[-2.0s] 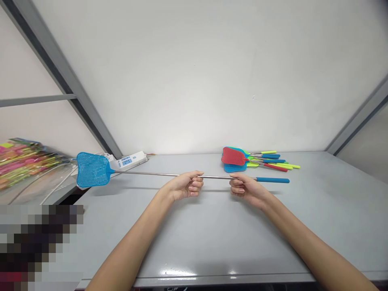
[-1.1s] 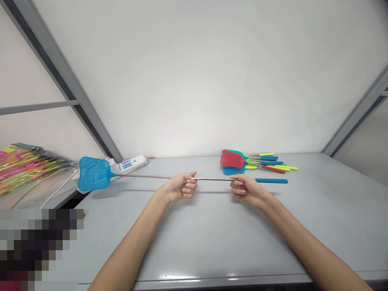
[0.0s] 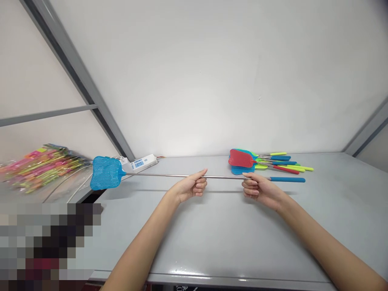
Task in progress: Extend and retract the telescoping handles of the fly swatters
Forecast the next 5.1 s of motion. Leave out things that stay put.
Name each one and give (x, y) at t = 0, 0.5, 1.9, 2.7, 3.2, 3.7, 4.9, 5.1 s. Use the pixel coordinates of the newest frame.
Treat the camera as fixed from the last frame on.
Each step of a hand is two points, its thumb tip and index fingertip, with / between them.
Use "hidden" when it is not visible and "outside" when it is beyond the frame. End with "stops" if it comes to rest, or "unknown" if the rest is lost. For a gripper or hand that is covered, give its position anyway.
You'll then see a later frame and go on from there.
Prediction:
blue telescoping fly swatter: (195, 176) (192, 176) (176, 185) (177, 184) (175, 186) (178, 185) (172, 184) (173, 183)
left hand: (207, 170)/(197, 182) (211, 172)/(202, 184) (231, 186)/(220, 201) (227, 186)/(221, 205) (228, 184)/(230, 206) (227, 184)/(225, 198) (225, 182)/(232, 176) (225, 182)/(235, 177)
right hand: (245, 174)/(258, 184) (242, 176)/(253, 188) (232, 184)/(238, 200) (231, 186)/(239, 201) (231, 189)/(241, 203) (231, 186)/(228, 198) (232, 184)/(224, 180) (233, 184)/(225, 176)

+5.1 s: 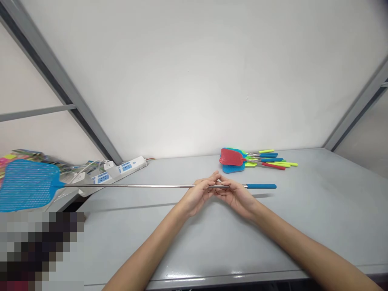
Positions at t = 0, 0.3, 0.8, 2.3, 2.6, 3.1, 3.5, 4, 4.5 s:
blue telescoping fly swatter: (162, 186) (164, 185) (167, 185) (156, 189) (160, 182) (166, 184) (166, 182) stops
left hand: (215, 182)/(225, 177) (214, 182)/(225, 177) (214, 184)/(225, 178) (220, 184)/(219, 204) (217, 185)/(208, 202) (214, 183)/(204, 193) (211, 181)/(201, 190) (204, 179)/(191, 188) (200, 179)/(187, 187)
right hand: (223, 183)/(215, 176) (224, 183)/(215, 173) (224, 183)/(216, 177) (222, 183)/(229, 202) (220, 186)/(228, 199) (222, 184)/(232, 194) (223, 182)/(234, 192) (227, 180)/(239, 189) (228, 180)/(239, 189)

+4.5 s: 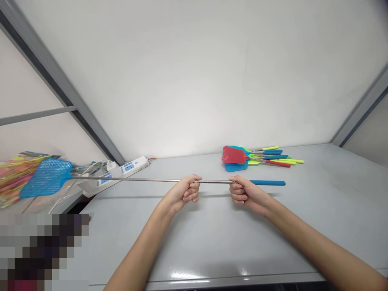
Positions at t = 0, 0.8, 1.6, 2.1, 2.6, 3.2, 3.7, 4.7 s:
blue telescoping fly swatter: (168, 180) (164, 177) (169, 177) (163, 185) (163, 186) (163, 187) (162, 190) (157, 194)
left hand: (201, 178)/(188, 188) (213, 178)/(203, 193) (213, 178)/(204, 195) (217, 183)/(211, 199) (216, 183)/(211, 200) (207, 175)/(213, 199) (209, 178)/(213, 199) (225, 189)/(224, 192)
right hand: (230, 179)/(242, 189) (228, 181)/(237, 194) (227, 181)/(236, 194) (224, 184)/(233, 199) (223, 184)/(232, 198) (222, 184)/(232, 198) (222, 186)/(233, 198) (222, 186)/(230, 203)

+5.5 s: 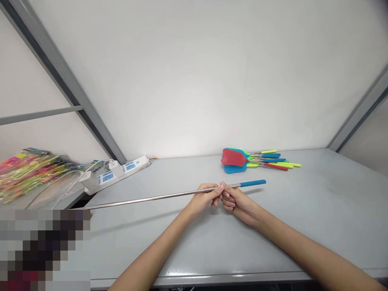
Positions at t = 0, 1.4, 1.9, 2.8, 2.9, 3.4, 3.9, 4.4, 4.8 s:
blue telescoping fly swatter: (159, 197) (162, 181) (158, 179) (159, 178) (159, 177) (154, 178) (168, 175) (185, 176) (202, 173)
left hand: (223, 186)/(227, 198) (214, 183)/(212, 192) (208, 179)/(203, 186) (199, 178)/(196, 183) (198, 178)/(195, 182) (201, 175)/(198, 185) (194, 170)/(194, 181) (204, 172)/(206, 186) (193, 169)/(198, 180)
right hand: (224, 183)/(229, 197) (222, 183)/(233, 195) (226, 179)/(239, 189) (230, 178)/(243, 186) (230, 178)/(243, 186) (233, 175)/(246, 185) (245, 164)/(253, 178) (232, 175)/(239, 191) (240, 170)/(248, 184)

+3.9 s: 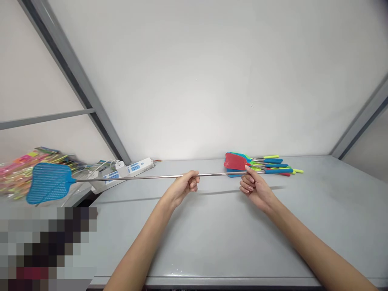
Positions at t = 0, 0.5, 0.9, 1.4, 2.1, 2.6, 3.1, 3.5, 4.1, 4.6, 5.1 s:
blue telescoping fly swatter: (173, 176) (190, 178) (205, 176) (214, 183) (248, 190) (253, 189) (257, 195) (259, 197) (257, 200) (258, 197) (263, 199)
left hand: (198, 172)/(198, 183) (208, 175)/(210, 188) (197, 171)/(202, 182) (207, 175)/(213, 183) (207, 184)/(213, 187) (218, 190)/(225, 204) (221, 194)/(220, 214) (225, 198)/(221, 220) (224, 194)/(216, 215) (199, 177)/(200, 193) (183, 180)/(190, 189)
right hand: (247, 167)/(255, 182) (235, 179)/(241, 194) (242, 174)/(250, 187) (233, 183)/(226, 186) (234, 182)/(229, 184) (231, 185)/(230, 199) (229, 191)/(235, 216) (228, 194)/(237, 223) (224, 193)/(235, 214) (227, 187)/(239, 205) (227, 191)/(236, 209)

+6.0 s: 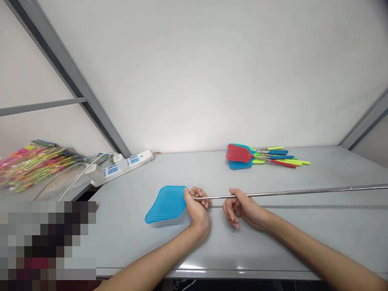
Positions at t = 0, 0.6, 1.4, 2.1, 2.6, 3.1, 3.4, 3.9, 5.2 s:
blue telescoping fly swatter: (276, 193) (281, 197) (285, 201) (288, 191) (282, 180) (281, 183) (279, 183) (281, 185) (286, 190)
left hand: (188, 187)/(200, 197) (192, 189)/(205, 200) (198, 190)/(210, 204) (207, 188)/(217, 203) (203, 180)/(212, 196) (217, 185)/(228, 205) (222, 190)/(235, 215) (228, 193)/(237, 222) (208, 178)/(216, 189)
right hand: (229, 189)/(234, 217) (227, 194)/(230, 225) (225, 195)/(226, 230) (226, 190)/(228, 221) (238, 176)/(246, 194) (237, 183)/(245, 208) (234, 188)/(241, 215) (233, 190)/(244, 220) (233, 181)/(241, 201)

